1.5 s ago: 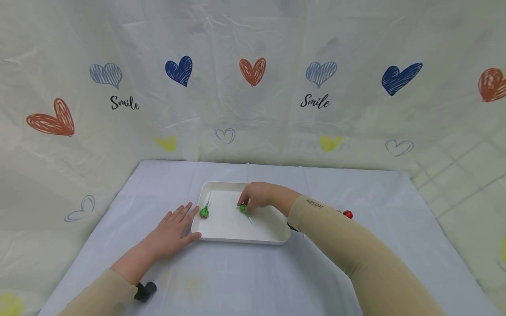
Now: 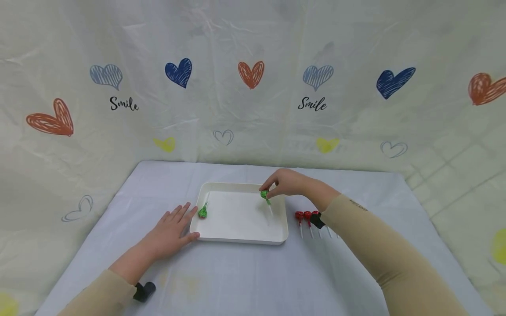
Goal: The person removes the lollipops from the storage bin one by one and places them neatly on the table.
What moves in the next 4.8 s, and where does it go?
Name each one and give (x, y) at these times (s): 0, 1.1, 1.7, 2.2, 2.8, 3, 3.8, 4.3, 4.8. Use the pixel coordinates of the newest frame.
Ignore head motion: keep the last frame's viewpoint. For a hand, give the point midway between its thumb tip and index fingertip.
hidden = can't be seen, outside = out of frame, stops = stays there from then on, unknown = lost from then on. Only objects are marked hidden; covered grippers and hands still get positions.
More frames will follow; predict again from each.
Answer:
green lollipop: (265, 196) (341, 203) (355, 213) stops
right hand: (270, 196) (346, 203) (360, 213) (360, 215) (358, 211) (356, 208) (336, 202) (305, 198) (270, 193)

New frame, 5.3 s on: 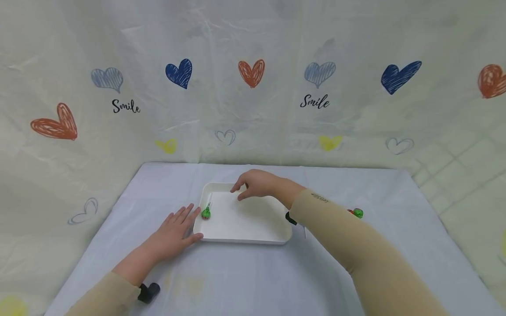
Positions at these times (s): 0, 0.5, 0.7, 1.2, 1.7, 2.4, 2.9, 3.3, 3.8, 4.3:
green lollipop: (206, 212) (206, 212) (206, 212) (206, 212) (206, 214) (235, 209) (244, 208) stops
right hand: (242, 197) (223, 197) (220, 196) (221, 200) (225, 205) (260, 203) (268, 204) (262, 199) (254, 199) (244, 206)

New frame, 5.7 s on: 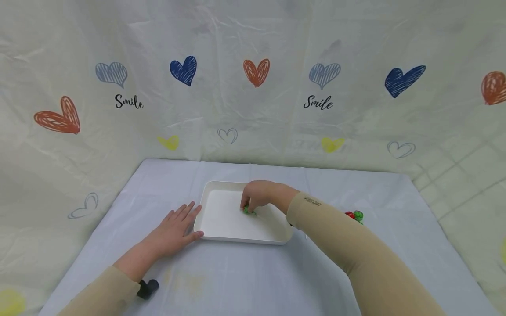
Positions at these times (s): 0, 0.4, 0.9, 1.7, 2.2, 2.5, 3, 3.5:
green lollipop: (247, 211) (249, 204) (263, 194) (303, 191) (332, 198) (350, 203) (368, 211) (367, 216)
right hand: (252, 212) (254, 207) (268, 196) (308, 192) (338, 199) (356, 204) (373, 211) (374, 216)

